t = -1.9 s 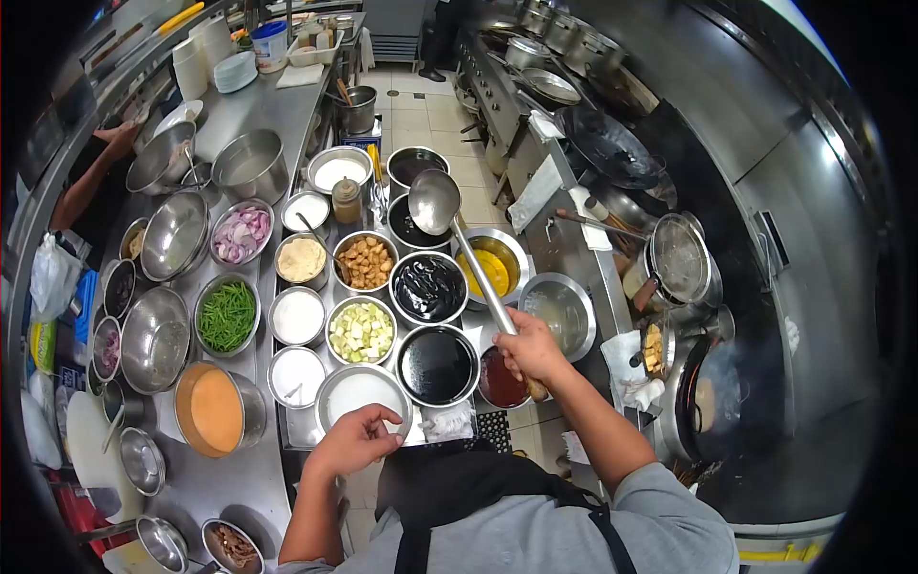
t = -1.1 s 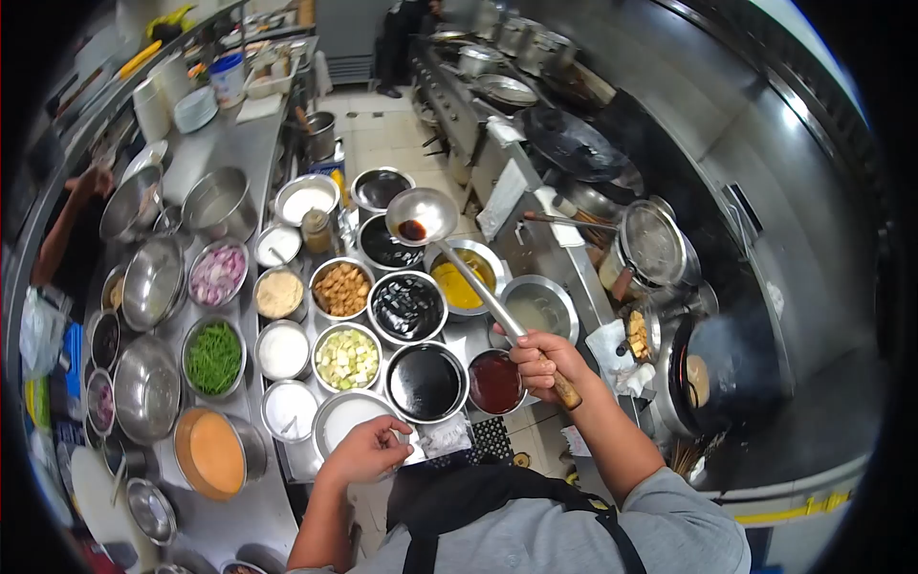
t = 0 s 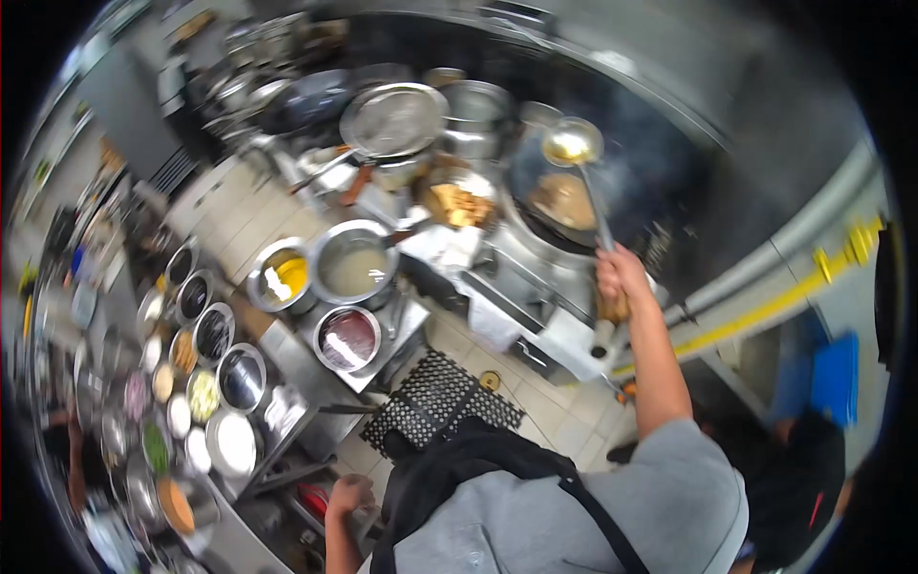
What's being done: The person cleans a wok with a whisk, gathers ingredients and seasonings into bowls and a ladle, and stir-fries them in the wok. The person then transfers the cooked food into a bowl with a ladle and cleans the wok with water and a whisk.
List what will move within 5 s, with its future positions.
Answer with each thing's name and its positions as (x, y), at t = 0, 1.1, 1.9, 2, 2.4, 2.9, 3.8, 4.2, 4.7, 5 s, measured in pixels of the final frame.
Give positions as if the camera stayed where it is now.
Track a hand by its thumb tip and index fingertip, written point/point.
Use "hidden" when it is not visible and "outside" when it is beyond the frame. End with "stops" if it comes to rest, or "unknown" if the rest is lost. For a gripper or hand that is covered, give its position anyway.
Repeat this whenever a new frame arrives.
long steel ladle with wooden grip: (594, 205) (214, 359) (235, 346) (247, 334) (561, 214) (594, 234) (386, 292) (264, 410) (253, 411) (251, 409)
left hand: (368, 479)/(368, 479) (334, 503)/(340, 504) (348, 503)/(350, 501) (346, 492)/(353, 488) (371, 466)/(379, 468) (380, 516)/(379, 511) (370, 524)/(373, 524) (364, 524)/(369, 525) (375, 538)/(381, 537) (361, 526)/(366, 526)
right hand: (600, 254)/(595, 243) (266, 411)/(257, 384) (285, 380)/(274, 374) (305, 367)/(287, 365) (588, 274)/(576, 270) (592, 267)/(593, 264) (455, 395)/(450, 371) (334, 463)/(320, 436) (323, 468)/(311, 439) (324, 468)/(313, 440)

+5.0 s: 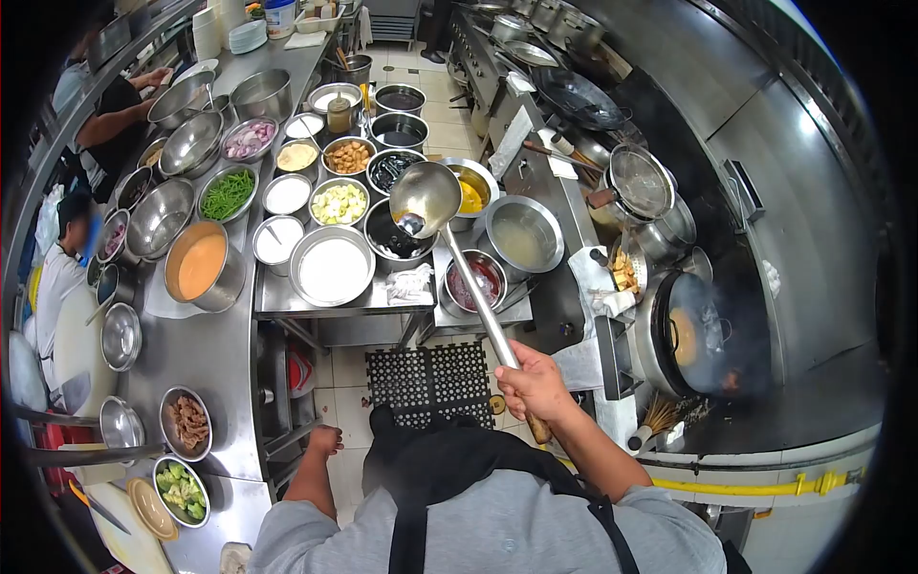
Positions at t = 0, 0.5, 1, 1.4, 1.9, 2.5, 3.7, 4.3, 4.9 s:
long steel ladle with wooden grip: (465, 270) (471, 277) (587, 300) (713, 364) (714, 334) (508, 125) (428, 138) (399, 151) (393, 161)
small metal spoon: (274, 235) (274, 235) hidden hidden hidden (272, 237) (278, 187) stops
left hand: (336, 431)/(341, 434) (344, 447)/(346, 450) (365, 437)/(365, 438) (386, 419)/(386, 421) (366, 391)/(364, 396) (276, 233)/(276, 226) (262, 186)/(266, 191) (252, 189)/(257, 194) (255, 191)/(261, 195)
right hand: (498, 372)/(492, 341) (500, 370)/(493, 341) (617, 382)/(598, 362) (702, 397)/(698, 392) (692, 365)/(691, 366) (554, 196)/(544, 187) (464, 186)/(460, 186) (443, 199)/(439, 196) (435, 211)/(434, 205)

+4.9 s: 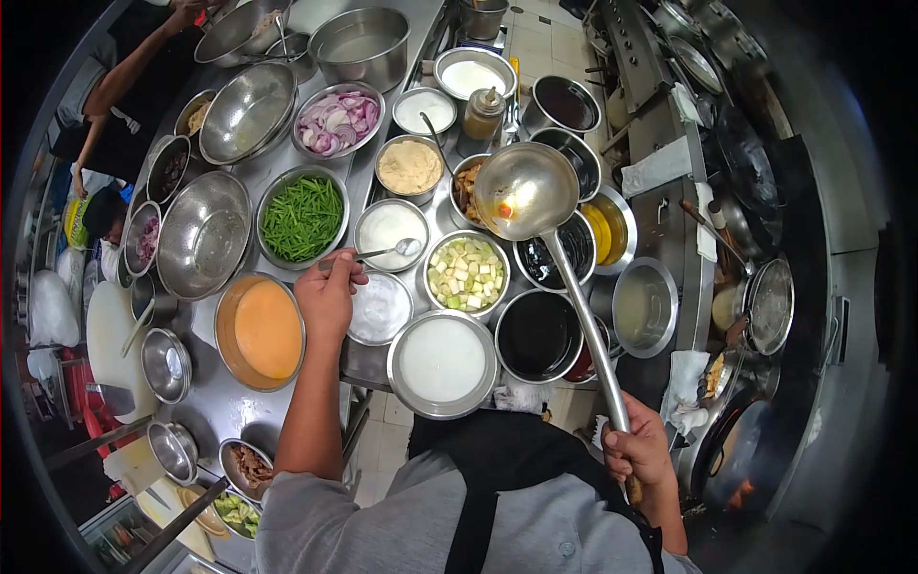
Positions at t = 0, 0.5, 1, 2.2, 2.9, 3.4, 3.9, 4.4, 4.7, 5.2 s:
long steel ladle with wooden grip: (572, 287) (570, 285) (571, 286) (577, 288) (558, 282) (577, 283) (575, 287) (566, 262) (572, 266) (582, 270)
small metal spoon: (382, 253) (379, 251) (380, 253) (419, 181) (403, 161) (425, 119) (416, 122) (414, 95) (405, 181) (425, 183)
left hand: (345, 251)/(354, 251) (340, 250)/(348, 250) (346, 254)/(353, 255) (411, 184)/(409, 181) (385, 165)/(384, 162) (424, 119)/(423, 119) (384, 115)/(393, 121) (359, 95)/(370, 95) (386, 178)/(390, 178) (416, 182)/(415, 180)
right hand: (607, 437)/(603, 389) (608, 435)/(601, 388) (605, 439)/(601, 391) (600, 443)/(601, 393) (593, 433)/(587, 380) (598, 441)/(596, 387) (595, 438)/(592, 386) (592, 413)/(585, 363) (597, 415)/(589, 362) (601, 420)/(598, 365)

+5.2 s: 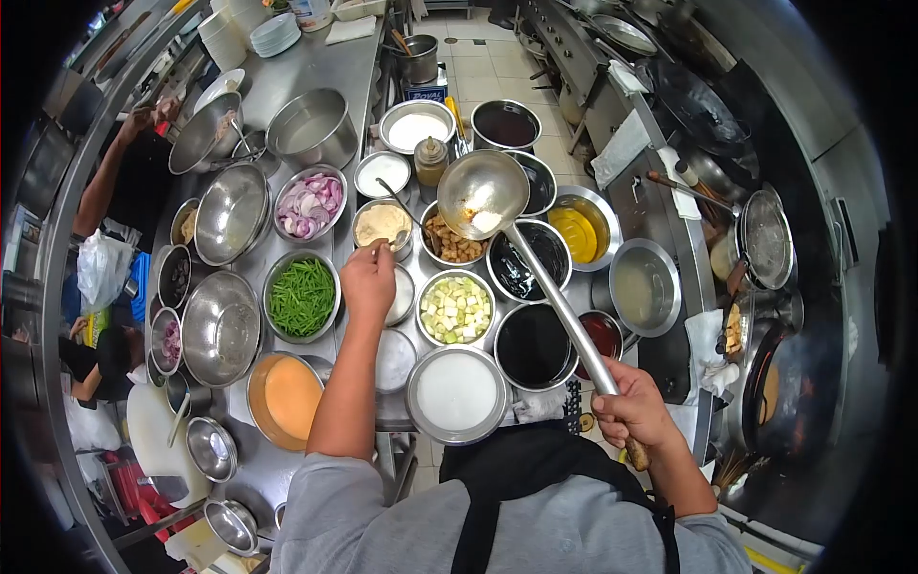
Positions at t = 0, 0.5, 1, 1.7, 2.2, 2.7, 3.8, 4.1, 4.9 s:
long steel ladle with wooden grip: (539, 276) (514, 290) (765, 363) (774, 445) (772, 438) (775, 427) (778, 425) (779, 425) (797, 476)
sauce squeeze bottle: (430, 161) (430, 161) hidden hidden hidden hidden hidden hidden (801, 398)
left hand: (383, 243)/(383, 240) (330, 261)/(333, 258) (404, 374)/(354, 362) (722, 451)/(743, 426) (770, 432)/(779, 420) (769, 434)/(775, 425) unknown
right hand: (595, 404)/(582, 355) (579, 408)/(562, 370) (749, 474)/(747, 438) (760, 458)/(759, 463) (750, 455)/(755, 451) (752, 453)/(750, 448) unknown

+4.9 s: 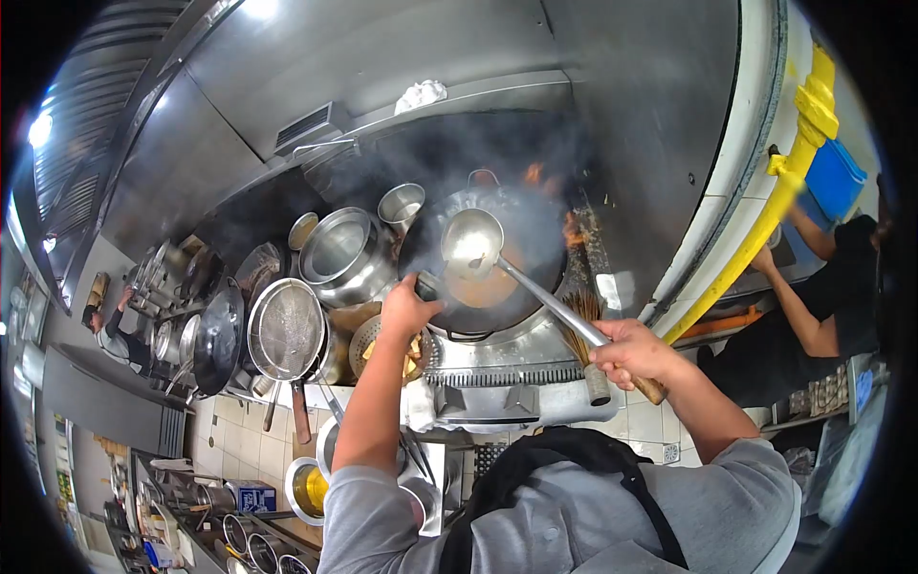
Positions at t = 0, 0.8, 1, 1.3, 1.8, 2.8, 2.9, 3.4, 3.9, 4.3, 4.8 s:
long steel ladle with wooden grip: (538, 291) (535, 296) (535, 297) (527, 287) (524, 281) (504, 267) (499, 276) (306, 481) outside outside outside
sauce squeeze bottle: (423, 288) (419, 294) (416, 292) (403, 292) (397, 319) (275, 484) (243, 538) outside outside stops
left hand: (442, 305)/(415, 274) (430, 311)/(415, 276) (427, 309)/(408, 274) (422, 281)/(400, 264) (420, 314)/(396, 292) (272, 476)/(252, 461) (242, 529)/(223, 521) outside outside outside outside
right hand: (595, 358)/(579, 340) (592, 353)/(585, 343) (591, 353)/(584, 344) (566, 336)/(562, 330) (535, 333)/(540, 320) (536, 321)/(535, 310) (530, 334)/(528, 317) (383, 549)/(377, 526) outside outside outside

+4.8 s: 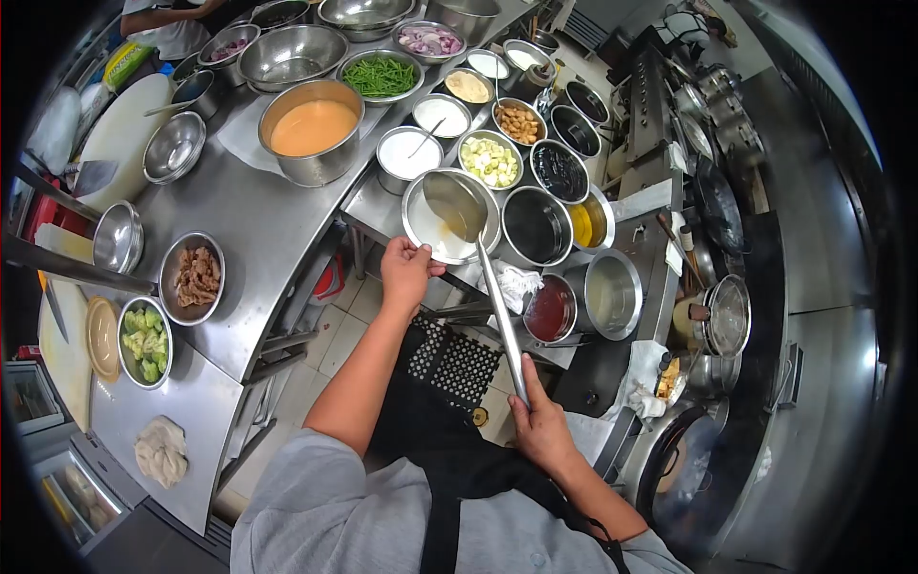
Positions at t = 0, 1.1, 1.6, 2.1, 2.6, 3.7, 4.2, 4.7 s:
long steel ladle with wooden grip: (492, 287) (530, 275) (538, 259) (559, 302) (669, 470) (671, 494) (673, 500) (670, 516)
perforated metal skimmer: (670, 377) (670, 377) (670, 377) (670, 377) (670, 377) (670, 377) (670, 383) (702, 405)
golden fried food pieces: (668, 377) (668, 377) (668, 377) (668, 377) (668, 377) (668, 377) (672, 390) (709, 431)
left hand: (427, 241)/(422, 242) (439, 261)/(445, 215) (432, 241)/(459, 192) (458, 268)/(494, 231) (640, 421)/(668, 398) (678, 441)/(670, 442) (662, 377)/(655, 374) (694, 412)/(688, 414)
right hand: (513, 400)/(530, 355) (582, 387)/(575, 346) (600, 386)/(585, 346) (609, 432)/(592, 392) (652, 542)/(646, 513) (656, 501)/(657, 506) (661, 502)/(661, 503) (655, 516)/(659, 521)

